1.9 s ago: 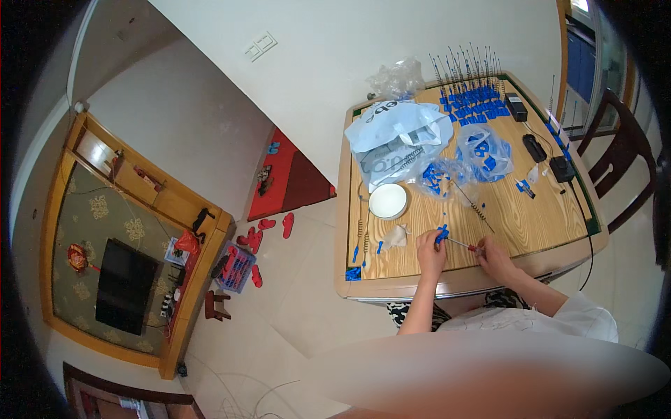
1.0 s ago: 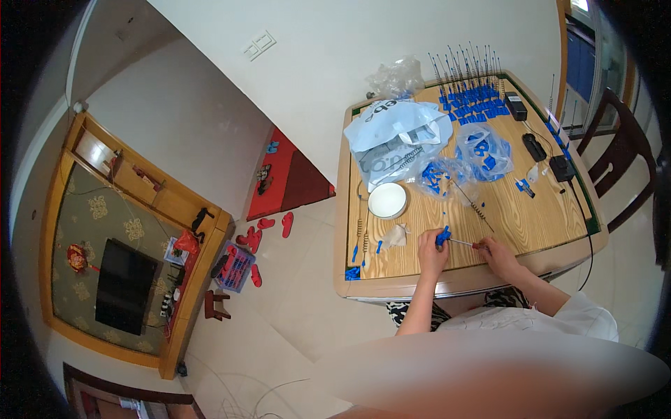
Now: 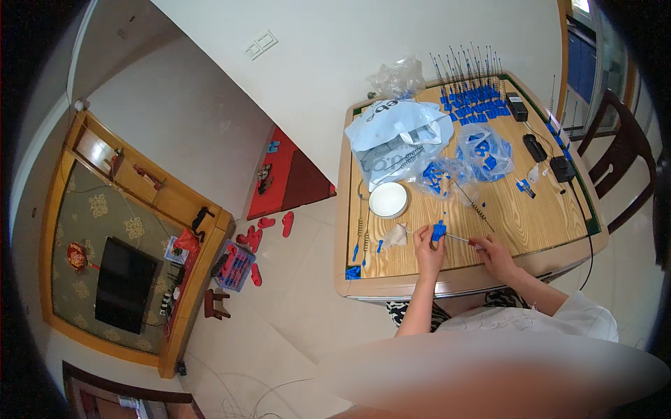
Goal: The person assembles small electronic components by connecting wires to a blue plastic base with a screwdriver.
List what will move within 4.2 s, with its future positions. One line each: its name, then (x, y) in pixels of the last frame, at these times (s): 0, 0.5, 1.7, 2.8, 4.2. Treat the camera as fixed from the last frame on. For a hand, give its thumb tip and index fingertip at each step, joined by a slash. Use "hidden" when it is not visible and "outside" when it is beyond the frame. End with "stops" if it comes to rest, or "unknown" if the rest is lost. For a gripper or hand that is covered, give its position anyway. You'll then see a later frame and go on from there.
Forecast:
red-handled screwdriver: (469, 241) (470, 245) (461, 247) (464, 249) (510, 212)
blue plastic base: (439, 230) (442, 235) (436, 235) (439, 233) (450, 245)
left hand: (441, 237)/(432, 224) (444, 239)/(440, 227) (441, 236)/(434, 226) (444, 236)/(439, 226) (445, 235)/(451, 230)
right hand: (482, 251)/(474, 241) (480, 254)/(478, 246) (471, 257)/(461, 247) (473, 256)/(468, 246) (451, 232)/(450, 231)

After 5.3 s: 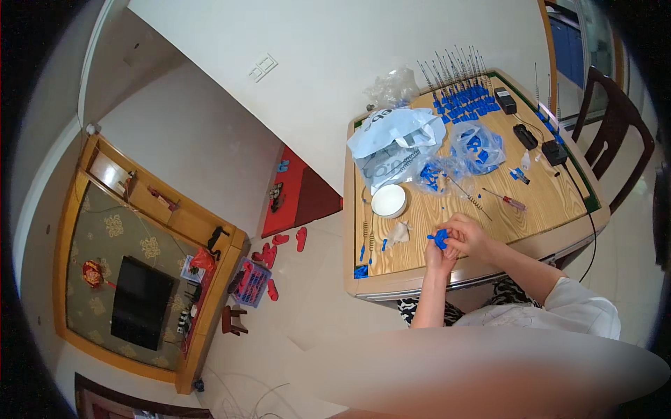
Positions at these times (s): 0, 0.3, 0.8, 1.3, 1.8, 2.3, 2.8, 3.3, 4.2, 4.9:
blue plastic base: (440, 239) (446, 235) (456, 231) stops
tiny blue cap: (440, 212) (440, 212) (440, 212) (440, 212) (442, 221) (443, 230) (444, 240) (465, 240) stops
left hand: (431, 226)/(448, 231) (430, 225)/(451, 227) (452, 233)/(444, 222) (448, 229)/(440, 219) (440, 209)/(436, 209) (435, 231)/(435, 226) (448, 242)/(445, 236) (462, 245)/(459, 236) (464, 249)/(459, 234) (470, 251)/(467, 242)
right hand: (447, 243)/(440, 228) (452, 238)/(449, 230) (461, 230)/(462, 225) (485, 219)/(485, 213) (486, 218)/(486, 214) (486, 219)/(486, 215) (482, 230)/(482, 225) (471, 248)/(469, 241) (471, 247)/(474, 240) (472, 245)/(476, 242)

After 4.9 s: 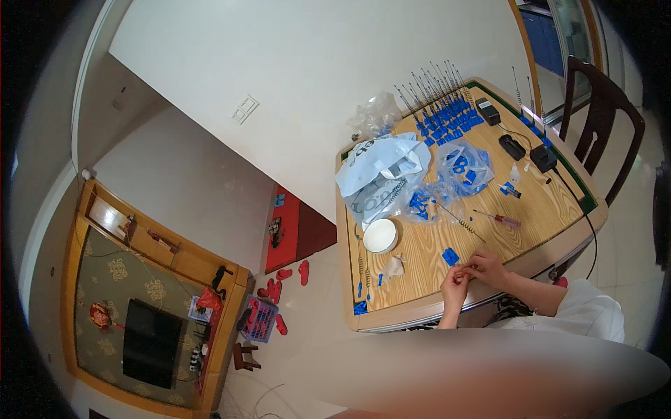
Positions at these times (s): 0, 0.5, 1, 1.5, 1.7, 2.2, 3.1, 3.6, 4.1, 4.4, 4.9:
tiny blue cap: (462, 267) (463, 266) (463, 267) (464, 267) (465, 268) (466, 266) (465, 268) (412, 257) stops
yellow and black glue tube: (513, 192) (513, 192) (513, 192) (513, 192) (513, 192) (513, 192) (514, 191) (471, 198) (414, 240) (404, 253) (401, 244)
left hand: (467, 274)/(464, 266) (466, 272)/(464, 267) (463, 271)/(462, 269) (464, 270)/(462, 267) (465, 271)/(462, 267) (465, 269)/(463, 267) (467, 269)/(464, 267) (413, 262)/(409, 258) (405, 263)/(400, 261) (416, 260)/(411, 256) (407, 260)/(404, 258)
right hand: (467, 270)/(471, 266) (467, 270)/(472, 266) (468, 269)/(470, 265) (469, 271)/(468, 267) (470, 274)/(467, 268) (472, 265)/(472, 262) (518, 195)/(521, 190) (480, 205)/(481, 201) (424, 245)/(423, 238) (416, 255)/(416, 249) (414, 249)/(415, 244)

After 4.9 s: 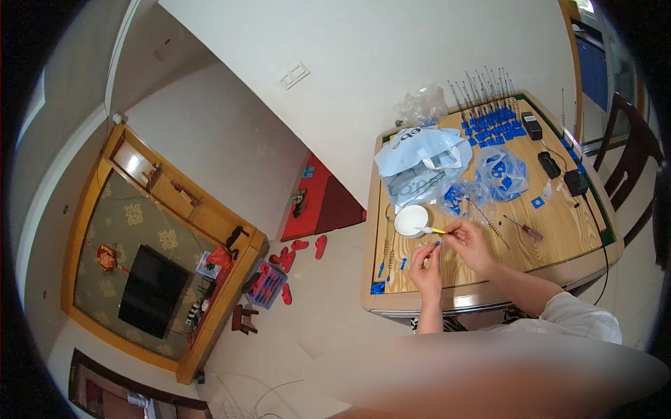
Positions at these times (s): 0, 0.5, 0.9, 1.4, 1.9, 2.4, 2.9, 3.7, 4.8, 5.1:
yellow and black glue tube: (436, 230) (451, 234) (449, 235) (448, 237) (447, 236) (453, 233) (536, 197) (524, 202) (464, 242) (465, 243)
right hand: (446, 238)/(449, 233) (464, 234)/(462, 226) (462, 233)/(458, 227) (462, 235)/(457, 228) (460, 234)/(457, 228) (464, 234)/(463, 225) (538, 205)/(539, 204) (535, 206)/(531, 206) (478, 245)/(479, 240) (477, 245)/(477, 239)

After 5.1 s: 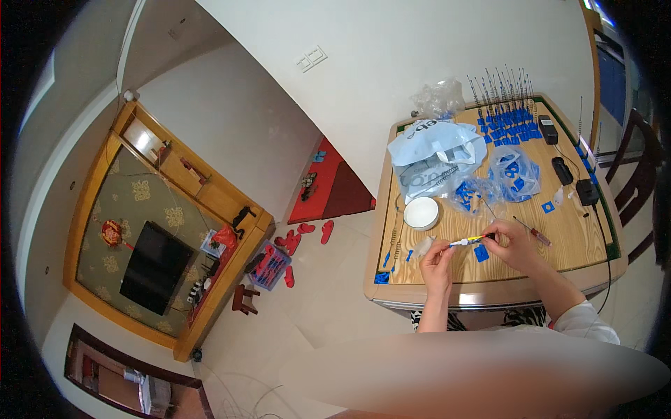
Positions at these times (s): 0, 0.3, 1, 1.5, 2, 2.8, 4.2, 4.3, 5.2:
yellow and black glue tube: (473, 240) (473, 239) (544, 196) (552, 216) stops
coiled antenna wire: (503, 228) (503, 228) (503, 228) (503, 228) (497, 230) (488, 211) (479, 230) (477, 229) (459, 236)
right hand: (485, 243)/(485, 237) (485, 242)/(486, 236) (544, 206)/(547, 204) (519, 216)/(519, 212) (493, 219)/(491, 218) (494, 211)/(489, 205) (468, 246)/(469, 240) (468, 246)/(469, 238) (462, 249)/(463, 239)

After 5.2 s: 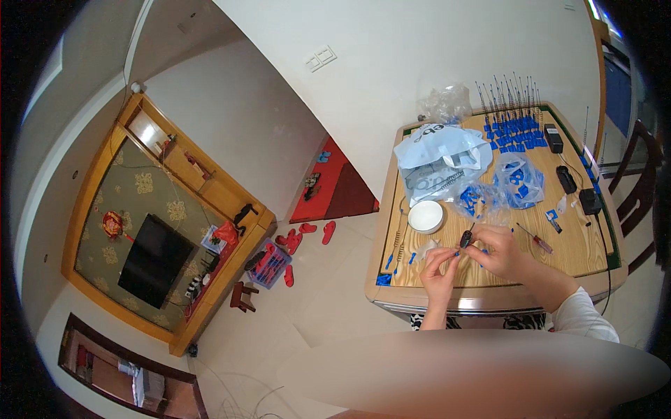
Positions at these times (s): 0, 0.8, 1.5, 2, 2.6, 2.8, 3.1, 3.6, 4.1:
coiled antenna wire: (465, 239) (471, 240) (476, 245) (490, 255) (504, 235) (502, 231) (501, 235) stops
left hand: (458, 257)/(454, 252) (456, 258)/(452, 252) (455, 257)/(452, 252) (485, 273)/(482, 269) (498, 258)/(496, 255) stops
right hand: (467, 252)/(469, 242) (466, 253)/(468, 243) (469, 257)/(470, 249) (492, 266)/(494, 262) (505, 246)/(508, 243) stops

